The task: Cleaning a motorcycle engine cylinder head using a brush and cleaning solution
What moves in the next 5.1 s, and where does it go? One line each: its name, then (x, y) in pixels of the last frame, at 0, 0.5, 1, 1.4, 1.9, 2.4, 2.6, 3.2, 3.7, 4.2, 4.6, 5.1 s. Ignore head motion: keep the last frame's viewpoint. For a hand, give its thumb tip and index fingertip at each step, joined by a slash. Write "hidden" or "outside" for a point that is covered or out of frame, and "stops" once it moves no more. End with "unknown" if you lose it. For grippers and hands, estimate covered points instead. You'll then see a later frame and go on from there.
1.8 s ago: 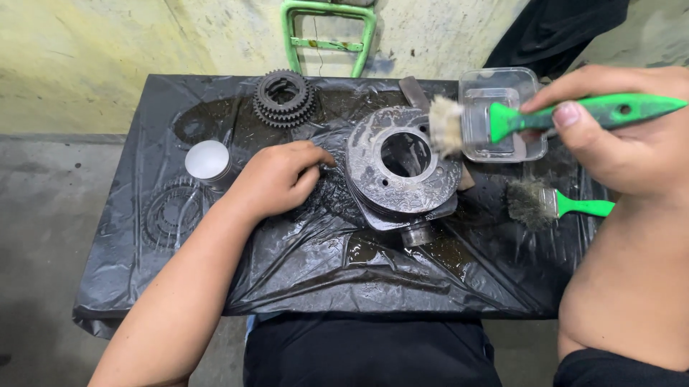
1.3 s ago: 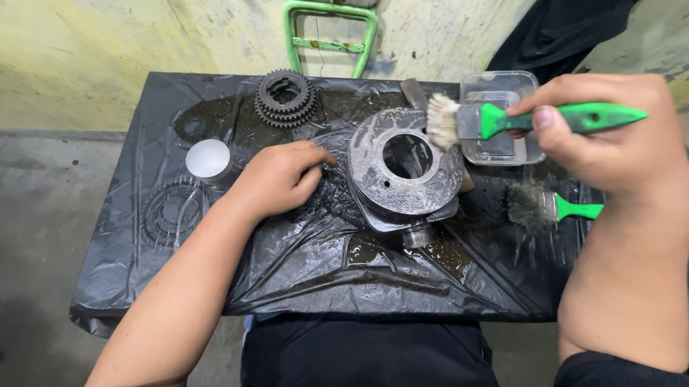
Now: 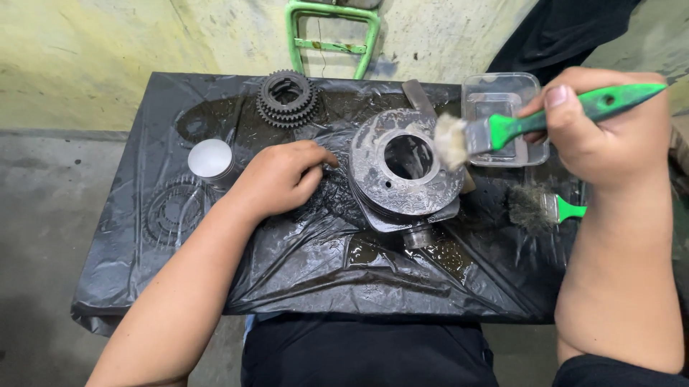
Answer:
green-handled paintbrush with pale bristles: (536, 121) (517, 107) (519, 113) (520, 116) (538, 130) (537, 136) (522, 113) (533, 142) (527, 134) (528, 137) (509, 139) (495, 118)
right hand: (545, 84)/(527, 107) (530, 78)/(510, 99) (535, 76)/(512, 102) (544, 75)/(519, 104) (557, 85)/(531, 111) (560, 90)/(530, 121) (546, 78)/(521, 110) (555, 97)/(526, 128) (554, 95)/(520, 123) (505, 108)/(496, 138) (497, 101)/(479, 140) (490, 80)/(483, 120)

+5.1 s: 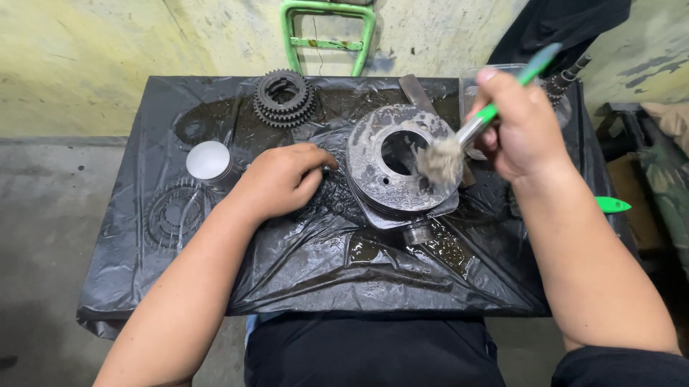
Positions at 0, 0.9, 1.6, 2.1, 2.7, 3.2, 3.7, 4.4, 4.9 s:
green-handled paintbrush with pale bristles: (491, 112) (510, 101) (513, 118) (513, 109) (519, 114) (520, 132) (502, 124) (493, 125) (516, 119)
right hand: (485, 74)/(479, 115) (503, 66)/(487, 99) (500, 85)/(483, 114) (505, 74)/(485, 108) (507, 78)/(489, 118) (502, 97)/(490, 138) (498, 88)/(479, 119) (486, 90)/(474, 121) (505, 84)/(486, 117)

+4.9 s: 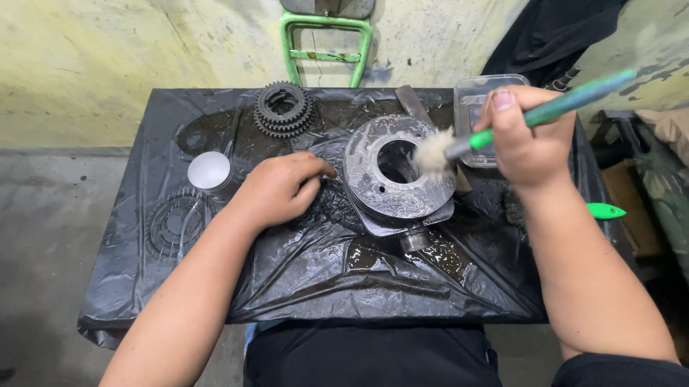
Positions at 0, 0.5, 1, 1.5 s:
green-handled paintbrush with pale bristles: (507, 129) (515, 136) (513, 133) (488, 128)
right hand: (494, 96)/(479, 128) (503, 104)/(492, 141) (501, 105)/(483, 135) (473, 101)/(469, 120)

